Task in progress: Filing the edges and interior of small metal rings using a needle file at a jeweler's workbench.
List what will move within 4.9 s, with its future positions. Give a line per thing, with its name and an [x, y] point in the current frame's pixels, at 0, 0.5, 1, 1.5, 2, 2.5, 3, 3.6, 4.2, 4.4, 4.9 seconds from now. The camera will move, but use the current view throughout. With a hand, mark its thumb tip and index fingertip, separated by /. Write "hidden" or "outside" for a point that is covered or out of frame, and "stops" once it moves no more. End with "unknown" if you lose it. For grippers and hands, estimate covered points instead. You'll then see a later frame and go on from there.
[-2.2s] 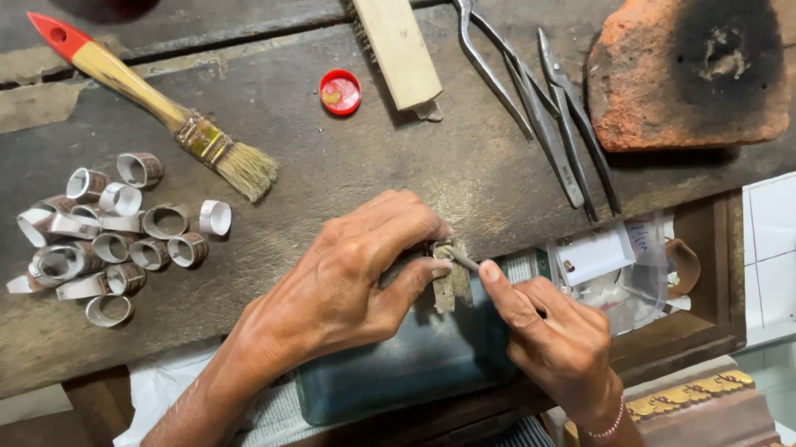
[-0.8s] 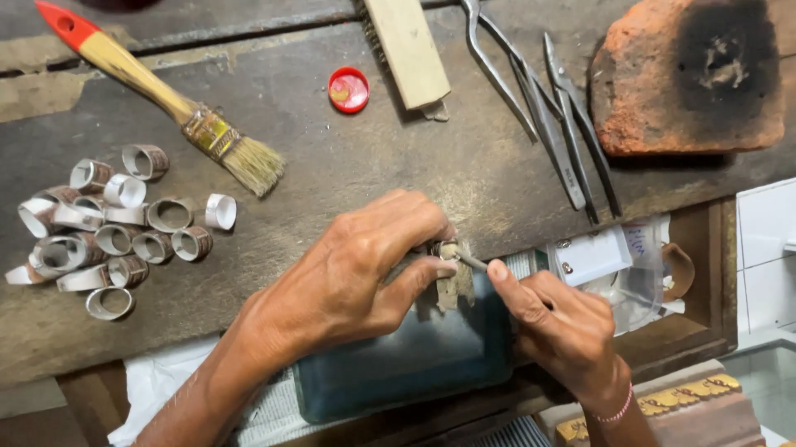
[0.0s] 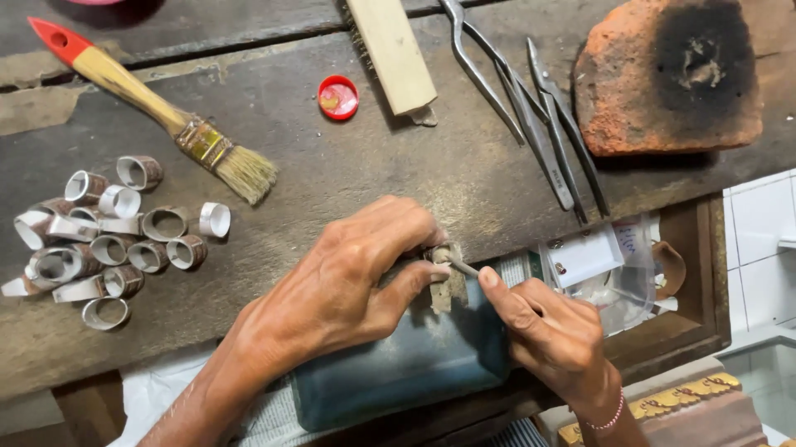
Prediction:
steel needle file: [470, 271] [461, 264] [464, 267] [486, 273] [464, 274] [464, 268] [469, 270] [468, 266] [466, 265] [468, 268] [469, 272]
left hand: [436, 268]/[423, 257] [446, 267]/[424, 260] [431, 270]/[419, 267] [437, 272]/[419, 269] stops
right hand: [524, 296]/[488, 273] [515, 290]/[480, 265] [512, 289]/[482, 266] [517, 300]/[506, 286] [514, 299]/[480, 275] [509, 289]/[479, 272] [524, 287]/[488, 271] stops

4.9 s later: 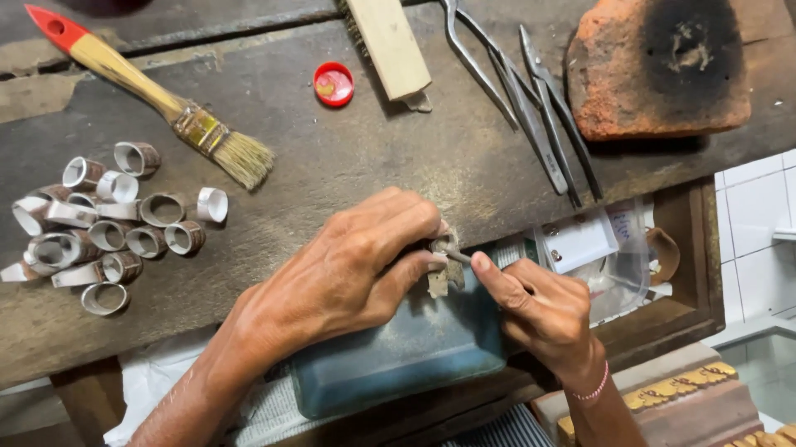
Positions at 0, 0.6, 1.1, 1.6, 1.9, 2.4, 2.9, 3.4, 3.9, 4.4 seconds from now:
small silver ring: [439, 246] [439, 247] [437, 247] [437, 249] [448, 258] [433, 338] [405, 356] [403, 348] [393, 352] [399, 352]
steel needle file: [464, 258] [459, 254] [460, 254] [497, 248] [516, 291] [472, 324] [441, 345] [442, 339] [427, 351] [424, 344]
left hand: [438, 257]/[418, 256] [439, 260]/[421, 258] [440, 259]/[414, 259] [434, 260]/[417, 259] [450, 275]/[435, 256] [428, 376]/[428, 330] [396, 388]/[404, 342] [389, 383]/[401, 330] [389, 377]/[399, 339] [392, 380]/[382, 335]
right hand: [515, 277]/[481, 257] [518, 276]/[477, 255] [519, 271]/[476, 252] [528, 280]/[517, 257] [496, 300]/[492, 275] [457, 337]/[450, 323] [431, 361]/[425, 347] [425, 357]/[421, 336] [413, 360]/[415, 350] [418, 362]/[416, 327]

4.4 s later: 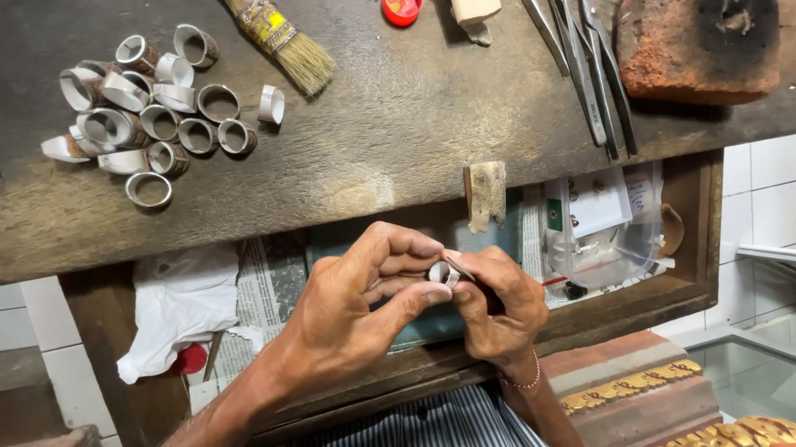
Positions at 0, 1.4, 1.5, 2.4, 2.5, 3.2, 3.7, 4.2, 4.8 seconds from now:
small silver ring: [443, 274] [448, 272] [448, 272] [433, 230] [442, 213] [509, 150] [492, 154] [492, 145] [502, 146]
steel needle file: [464, 272] [472, 279] [472, 279] [487, 245] [498, 237] [521, 204] [498, 200] [511, 194] [510, 192]
left hand: [441, 294]/[431, 253] [451, 305]/[458, 256] [450, 303]/[457, 254] [439, 254]/[432, 221] [446, 238]/[438, 205] [501, 164]/[506, 148] [492, 163]/[515, 137] [506, 159]/[501, 132] [511, 163]/[517, 130]
right hand: [458, 287]/[455, 257] [453, 293]/[469, 272] [450, 292]/[468, 272] [496, 266]/[490, 240] [507, 259]/[501, 233] [533, 228]/[538, 208] [531, 230]/[515, 209] [537, 224]/[530, 202] [548, 223]/[529, 202]

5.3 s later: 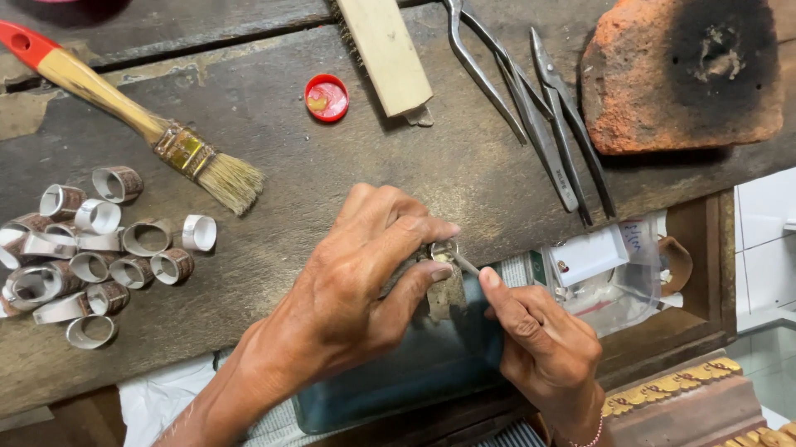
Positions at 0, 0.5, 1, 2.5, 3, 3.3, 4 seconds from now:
left hand: [445, 259]/[451, 234] [448, 258]/[448, 236] [446, 273]/[450, 244] [447, 277]/[437, 266] [441, 276]/[441, 266] [443, 278]/[441, 262] [451, 284]/[437, 268]
right hand: [506, 304]/[488, 276] [510, 295]/[502, 273] [511, 307]/[497, 281] [507, 294]/[486, 277] [522, 300]/[490, 279] [518, 293]/[491, 276] [515, 288]/[490, 276]

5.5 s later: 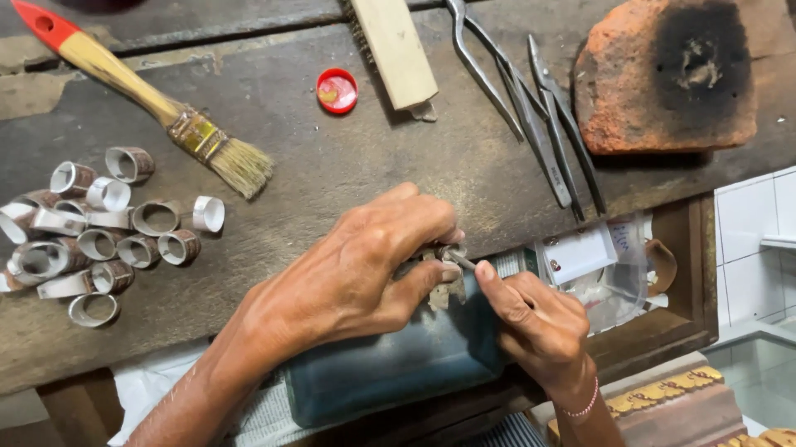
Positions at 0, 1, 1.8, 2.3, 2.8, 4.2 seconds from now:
small silver ring: [450, 255] [450, 254] [452, 251] [451, 252] [451, 249] [394, 343]
steel needle file: [468, 263] [468, 261] [470, 262] [472, 258] [468, 253] [484, 253]
left hand: [446, 270]/[439, 256] [449, 270]/[437, 257] [446, 264]/[432, 256] [442, 266]/[432, 256] [454, 268]/[427, 250] [391, 373]/[408, 319]
right hand: [510, 287]/[486, 268] [511, 284]/[485, 263] [512, 278]/[487, 261] [515, 279]/[489, 259] [488, 270]/[484, 248] [486, 277]/[496, 245]

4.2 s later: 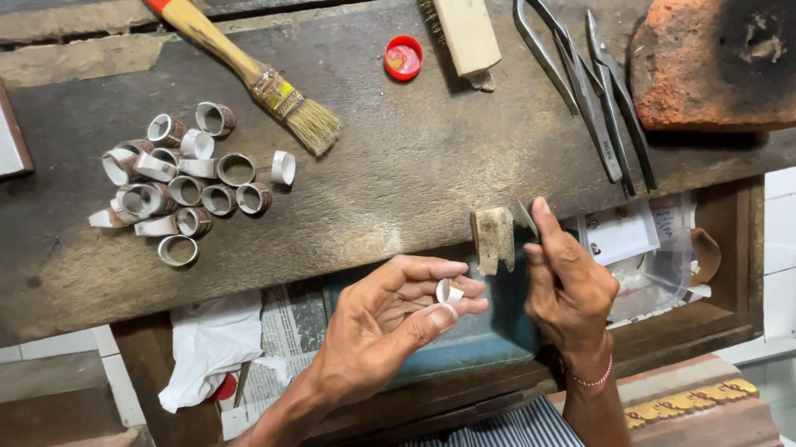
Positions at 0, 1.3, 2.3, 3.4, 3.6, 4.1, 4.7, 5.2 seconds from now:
small silver ring: [449, 292] [361, 250] [362, 253] [452, 305] [452, 303] [448, 301] [440, 295] [393, 246]
steel needle file: [530, 221] [406, 263] [406, 260] [469, 316] [469, 310] [471, 303] [473, 283] [433, 244]
left hand: [448, 317]/[461, 272] [360, 256]/[363, 240] [357, 256]/[365, 250] [445, 331]/[451, 290] [454, 340]/[451, 287] [447, 329]/[450, 282] [449, 316]/[435, 281] [407, 264]/[381, 227]
right hand: [530, 245]/[544, 212] [468, 294]/[422, 269] [465, 287]/[419, 266] [462, 325]/[456, 307] [466, 319]/[457, 305] [464, 315]/[458, 304] [467, 310]/[453, 284] [463, 296]/[453, 258]

